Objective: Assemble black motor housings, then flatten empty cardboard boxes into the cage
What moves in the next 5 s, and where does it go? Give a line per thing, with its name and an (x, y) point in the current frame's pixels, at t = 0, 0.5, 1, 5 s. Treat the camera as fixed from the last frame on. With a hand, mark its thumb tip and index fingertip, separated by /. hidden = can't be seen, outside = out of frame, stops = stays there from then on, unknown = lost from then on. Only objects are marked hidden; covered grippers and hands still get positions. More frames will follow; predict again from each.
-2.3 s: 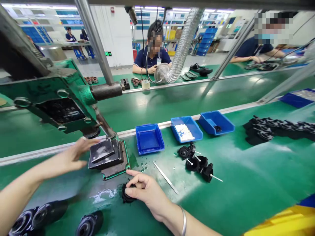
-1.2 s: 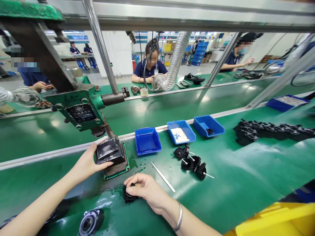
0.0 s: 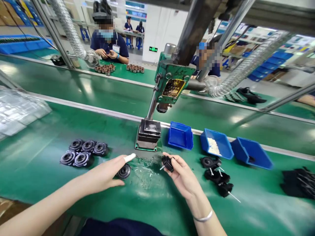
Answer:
black cylindrical motor housing: (124, 171) (143, 174) (139, 176) hidden
black cover with white shaft: (167, 163) (152, 163) (144, 171) hidden
black cover with white shaft: (225, 189) (225, 189) (225, 189) (254, 198)
left hand: (124, 184)/(135, 155) (144, 184)/(143, 157) (144, 183)/(144, 161) (108, 156)/(119, 145)
right hand: (172, 159)/(171, 159) (155, 160)/(154, 157) (145, 176)/(144, 164) (243, 197)/(241, 191)

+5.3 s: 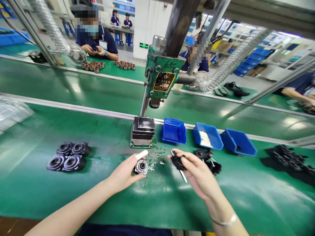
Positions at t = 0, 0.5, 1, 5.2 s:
black cover with white shaft: (179, 162) (149, 156) (143, 163) hidden
left hand: (143, 175)/(146, 152) (144, 176)/(139, 150) (144, 176)/(141, 152) (90, 168)/(80, 150)
right hand: (183, 158)/(178, 156) (152, 152)/(151, 151) (144, 168)/(141, 163) unknown

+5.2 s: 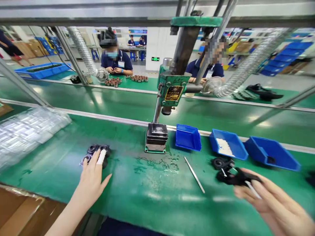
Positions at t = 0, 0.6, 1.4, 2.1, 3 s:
black cylindrical motor housing: (101, 161) (156, 172) (154, 173) (154, 173) (161, 125)
black cover with white shaft: hidden (175, 160) (160, 168) (160, 172) (162, 120)
steel press lever with red knob: (215, 41) (215, 41) hidden hidden (219, 29)
left hand: (110, 168)/(104, 151) (155, 178)/(160, 161) (157, 180)/(156, 158) (157, 179)/(160, 165) (165, 130)/(163, 118)

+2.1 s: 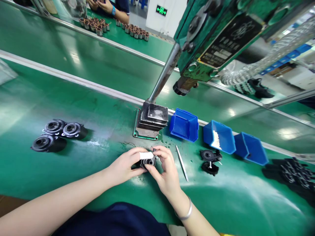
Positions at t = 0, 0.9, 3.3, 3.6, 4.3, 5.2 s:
black cylindrical motor housing: (143, 163) (164, 107) hidden hidden hidden hidden
black cylindrical motor housing: (74, 130) (74, 130) (74, 130) (79, 132) (147, 165) (142, 164)
black cover with white shaft: (150, 162) (167, 100) hidden hidden hidden hidden
black cover with white shaft: (208, 155) (208, 155) (211, 155) (215, 156) (169, 157) (152, 164)
left hand: (144, 168)/(150, 155) (168, 115)/(167, 97) (144, 174)/(154, 161) (78, 135)/(85, 121) (147, 171)/(149, 145) (147, 172)/(149, 149)

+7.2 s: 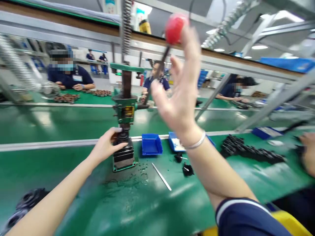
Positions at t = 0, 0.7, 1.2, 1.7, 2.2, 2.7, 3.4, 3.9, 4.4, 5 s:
black cylindrical motor housing: (122, 139) (239, 172) hidden hidden hidden hidden hidden hidden hidden hidden
black cylindrical motor housing: (17, 218) (17, 218) (17, 218) (82, 204) (128, 194) (126, 197) (124, 196) (123, 195) (123, 194) (122, 200)
black cover with white shaft: (123, 134) (240, 167) hidden hidden hidden hidden hidden hidden hidden hidden
black cover with white shaft: (188, 170) (188, 170) (188, 170) (192, 166) (148, 178) (130, 187) (130, 192) (129, 191) (129, 190) (129, 198)
steel press lever with red knob: (158, 71) (145, 80) stops
left hand: (126, 146)/(121, 135) (144, 199)/(145, 177) (116, 192)/(104, 175) unknown
right hand: (153, 95)/(164, 62) (234, 164)/(244, 166) (191, 175)/(189, 162) (200, 165)/(190, 161) (150, 174)/(149, 173) (128, 189)/(131, 183) (126, 197)/(132, 180) (125, 197)/(131, 179) (123, 199)/(132, 173) (142, 185)/(143, 174)

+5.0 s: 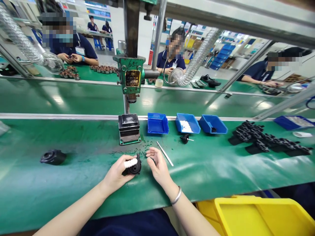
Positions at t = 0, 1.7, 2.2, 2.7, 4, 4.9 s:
black cylindrical motor housing: (129, 167) (128, 112) (128, 112) (129, 114) (135, 164) (246, 159)
black cover with white shaft: (135, 167) (131, 109) (130, 109) (128, 109) (145, 161) (249, 155)
left hand: (134, 171)/(136, 160) (135, 119)/(129, 109) (133, 120)/(127, 108) (130, 124)/(125, 110) (143, 167)/(140, 154) (151, 173)/(155, 153)

